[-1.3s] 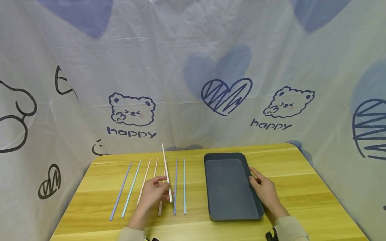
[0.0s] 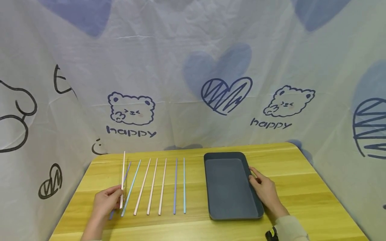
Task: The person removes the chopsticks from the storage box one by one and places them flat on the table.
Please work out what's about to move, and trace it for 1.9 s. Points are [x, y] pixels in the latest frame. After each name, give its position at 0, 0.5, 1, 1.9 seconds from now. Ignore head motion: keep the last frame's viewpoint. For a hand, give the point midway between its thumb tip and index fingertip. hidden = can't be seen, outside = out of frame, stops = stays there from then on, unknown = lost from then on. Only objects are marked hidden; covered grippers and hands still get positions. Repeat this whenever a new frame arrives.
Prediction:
pale pink chopstick: [123, 179] [111, 185] [112, 186] [116, 184]
left hand: [125, 184] [114, 189] stops

